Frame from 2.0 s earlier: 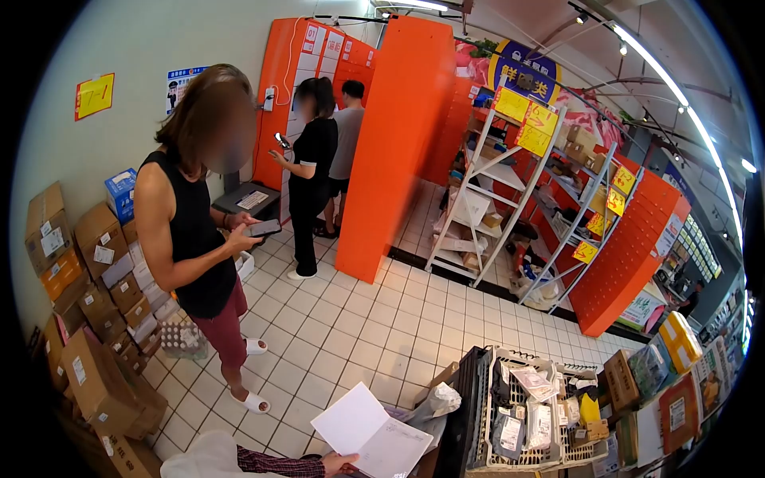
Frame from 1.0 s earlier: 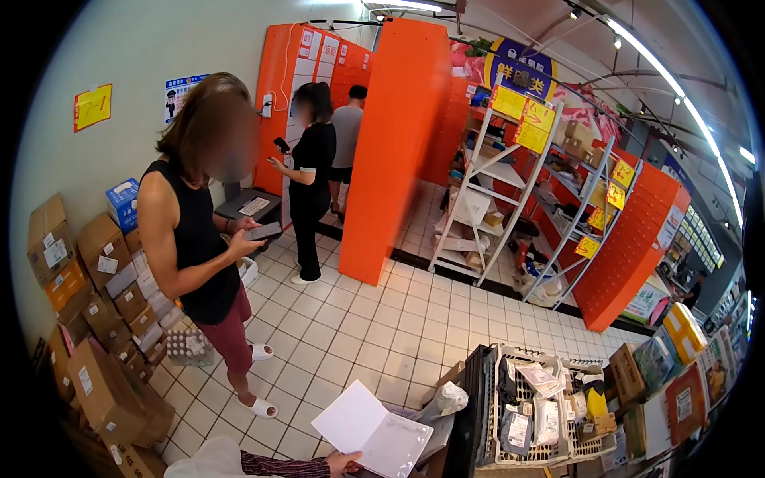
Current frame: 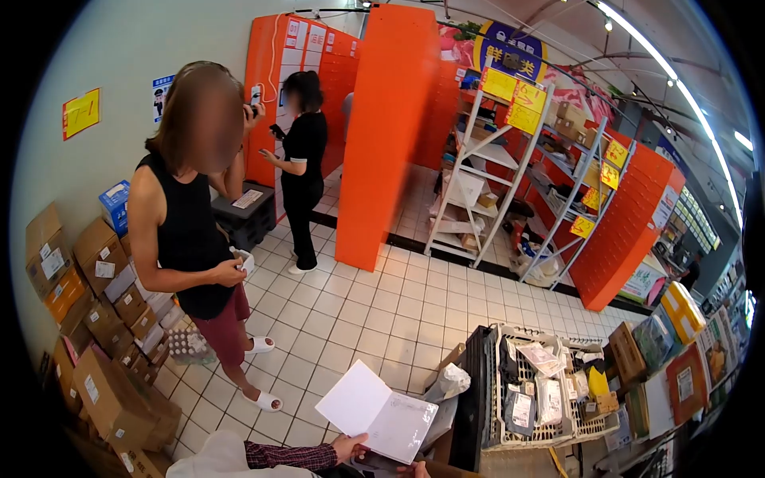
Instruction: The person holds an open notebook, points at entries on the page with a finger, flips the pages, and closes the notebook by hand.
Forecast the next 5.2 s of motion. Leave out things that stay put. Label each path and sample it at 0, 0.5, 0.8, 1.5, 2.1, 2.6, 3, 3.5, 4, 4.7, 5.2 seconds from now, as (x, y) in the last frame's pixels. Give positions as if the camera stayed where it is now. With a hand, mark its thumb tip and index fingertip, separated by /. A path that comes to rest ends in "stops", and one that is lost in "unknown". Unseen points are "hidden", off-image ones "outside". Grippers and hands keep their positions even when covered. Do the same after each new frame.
white-paged notebook: (378, 413) (390, 406) (397, 403) (409, 402) (408, 401) (407, 400) (394, 383) (356, 338) (331, 302) (369, 397) (373, 400)
left hand: (366, 434)/(369, 437) (371, 430)/(373, 431) (379, 425)/(382, 426) (387, 423)/(390, 423) (385, 421)/(389, 422) (387, 421)/(390, 428) (376, 419)/(378, 422) (344, 364)/(347, 366) (327, 333)/(333, 336) (358, 414)/(362, 418) (359, 416)/(361, 419)
right hand: (422, 463)/(407, 465) (429, 464)/(410, 462) (427, 464)/(412, 461) (421, 459)/(422, 456) (419, 458)/(418, 455) (423, 459)/(424, 455) (421, 454)/(418, 448) (413, 462)/(411, 457) (408, 448)/(403, 445) (415, 447)/(411, 441) (411, 442)/(403, 436)

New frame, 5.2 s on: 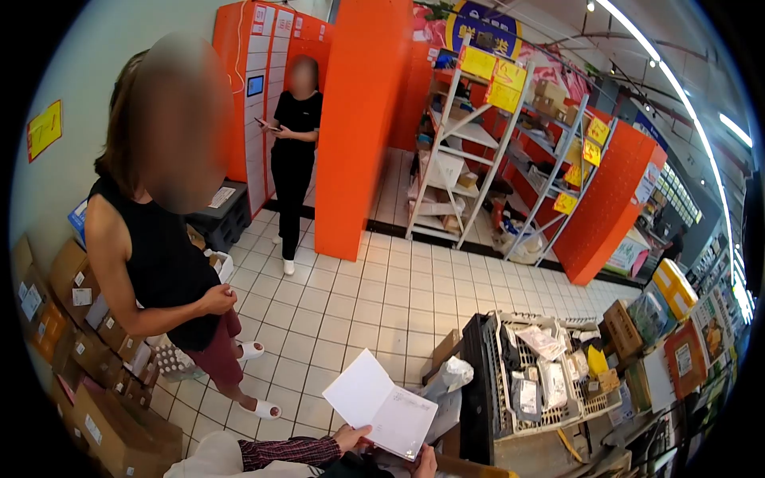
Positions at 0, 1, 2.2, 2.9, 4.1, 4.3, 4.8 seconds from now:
white-paged notebook: (381, 407) (347, 397) (302, 381) (336, 297) (331, 208) (329, 200) (330, 211)
left hand: (369, 426)/(371, 428) (337, 412)/(339, 415) (295, 392)/(298, 397) (335, 304)/(337, 311) (337, 213)/(338, 217) (336, 204)/(336, 207) (341, 210)/(341, 213)
right hand: (429, 447)/(418, 441) (429, 466)/(419, 460) (384, 428)/(381, 427) (399, 333)/(395, 336) (383, 197)/(380, 200) (379, 193)/(377, 197) (352, 181)/(348, 184)

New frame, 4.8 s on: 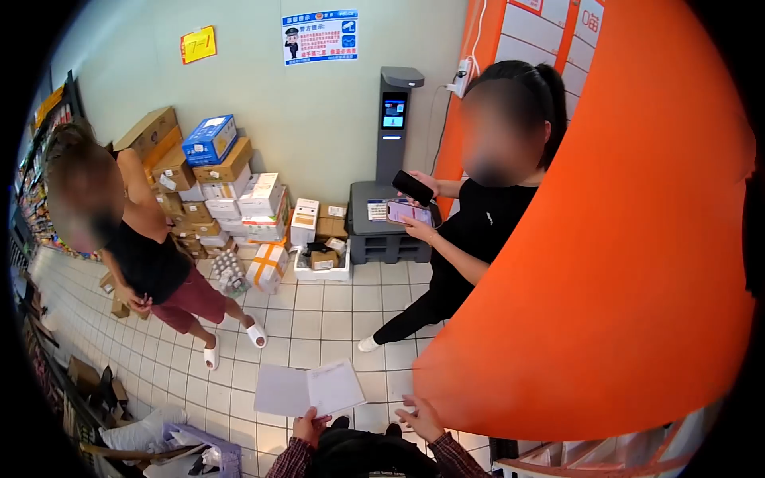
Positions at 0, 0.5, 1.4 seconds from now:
right hand: (399, 409)/(402, 400) (401, 371)/(392, 371) (394, 321)/(390, 324)

